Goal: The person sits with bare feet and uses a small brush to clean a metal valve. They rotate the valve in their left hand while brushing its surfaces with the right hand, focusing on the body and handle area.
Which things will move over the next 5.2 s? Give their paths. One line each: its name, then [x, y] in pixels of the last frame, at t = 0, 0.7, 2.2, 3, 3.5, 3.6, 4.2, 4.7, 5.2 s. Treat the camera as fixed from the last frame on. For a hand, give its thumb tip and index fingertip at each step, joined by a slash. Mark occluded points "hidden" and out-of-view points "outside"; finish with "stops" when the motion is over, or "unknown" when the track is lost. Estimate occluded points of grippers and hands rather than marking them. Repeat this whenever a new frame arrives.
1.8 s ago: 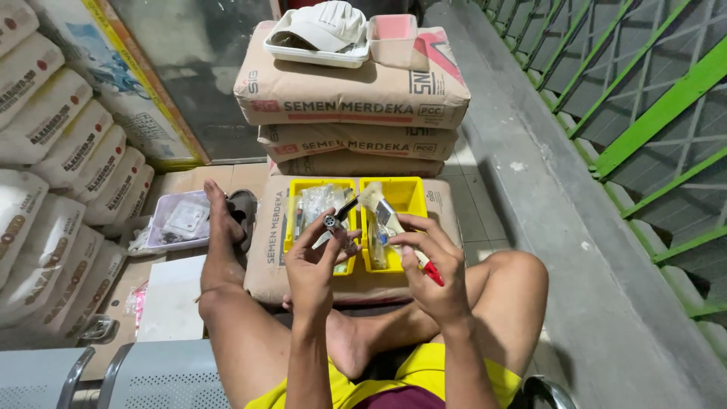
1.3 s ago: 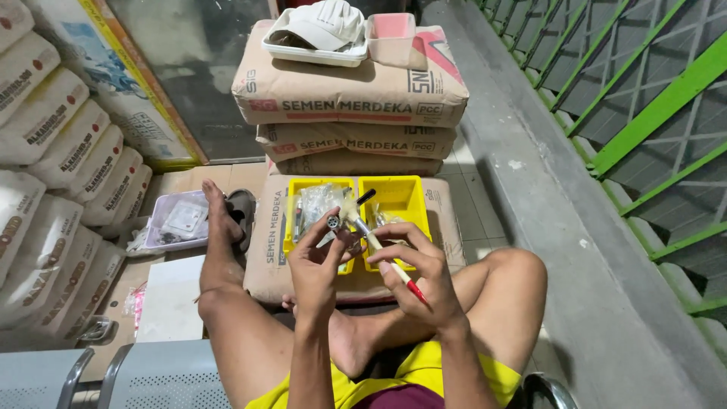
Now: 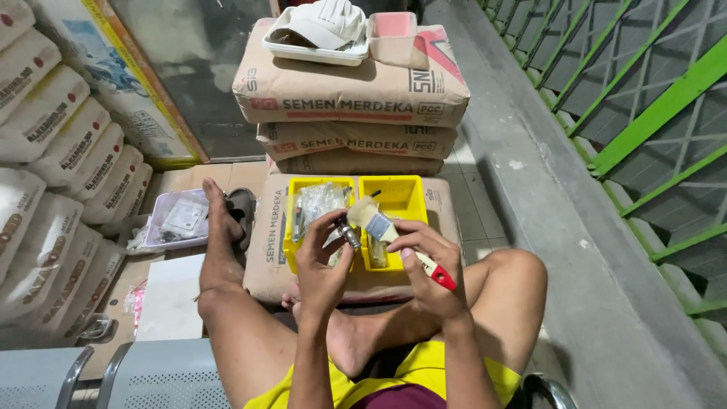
small paintbrush with red-tipped handle: [402, 243] [437, 234] [425, 238] [435, 235] [440, 238] [426, 243] [425, 239] [419, 249] [414, 244]
left hand: [352, 243]/[341, 209] [350, 248]/[350, 219] [353, 246]/[364, 234] [355, 248]/[363, 234] [356, 251]/[356, 231] [353, 251]/[353, 228] [349, 251]/[339, 219] [352, 250]/[345, 223] [348, 246]/[347, 223]
right hand: [405, 248]/[390, 252] [442, 235]/[426, 236] [429, 243]/[412, 249] [435, 234]/[423, 239] [448, 241]/[435, 247] [437, 248]/[421, 254] [429, 242]/[414, 244] [427, 252]/[411, 259] [419, 243]/[405, 250]

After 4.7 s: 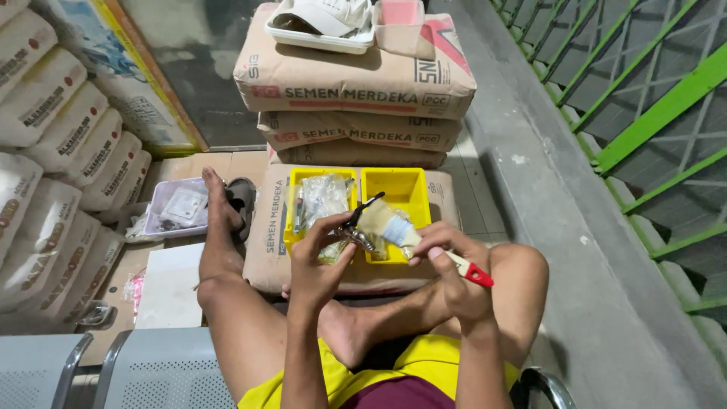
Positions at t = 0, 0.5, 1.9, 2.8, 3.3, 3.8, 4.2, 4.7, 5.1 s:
metal valve with black lever: [353, 229] [350, 228] [347, 226] [341, 223] [329, 223] [340, 225] [346, 228] [337, 221] [332, 220]
small paintbrush with red-tipped handle: [424, 244] [419, 238] [415, 245] [419, 242] [414, 241] [396, 250] [406, 239] [406, 249] [416, 238]
left hand: [356, 243]/[349, 215] [352, 240]/[351, 216] [349, 237]/[348, 220] [340, 227]/[344, 222] [321, 221]/[331, 220] [337, 221]/[346, 221] [344, 226]/[346, 222] [331, 228]/[334, 215] [333, 230]/[334, 209]
right hand: [433, 247]/[416, 254] [424, 238]/[409, 245] [416, 243]/[404, 256] [419, 241]/[407, 247] [412, 248]/[398, 250] [392, 255]/[377, 254] [403, 242]/[393, 242] [403, 253]/[394, 248] [411, 241]/[401, 236]

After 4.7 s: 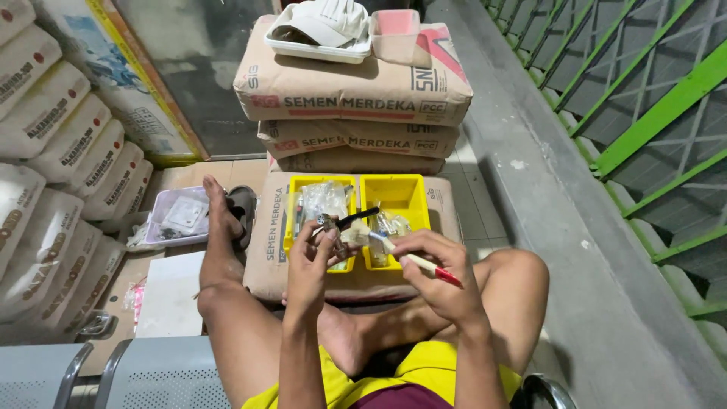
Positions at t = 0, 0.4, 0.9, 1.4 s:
left hand: [328, 235]/[331, 222] [331, 237]/[331, 216] [341, 237]/[345, 216] [340, 233]/[343, 211]

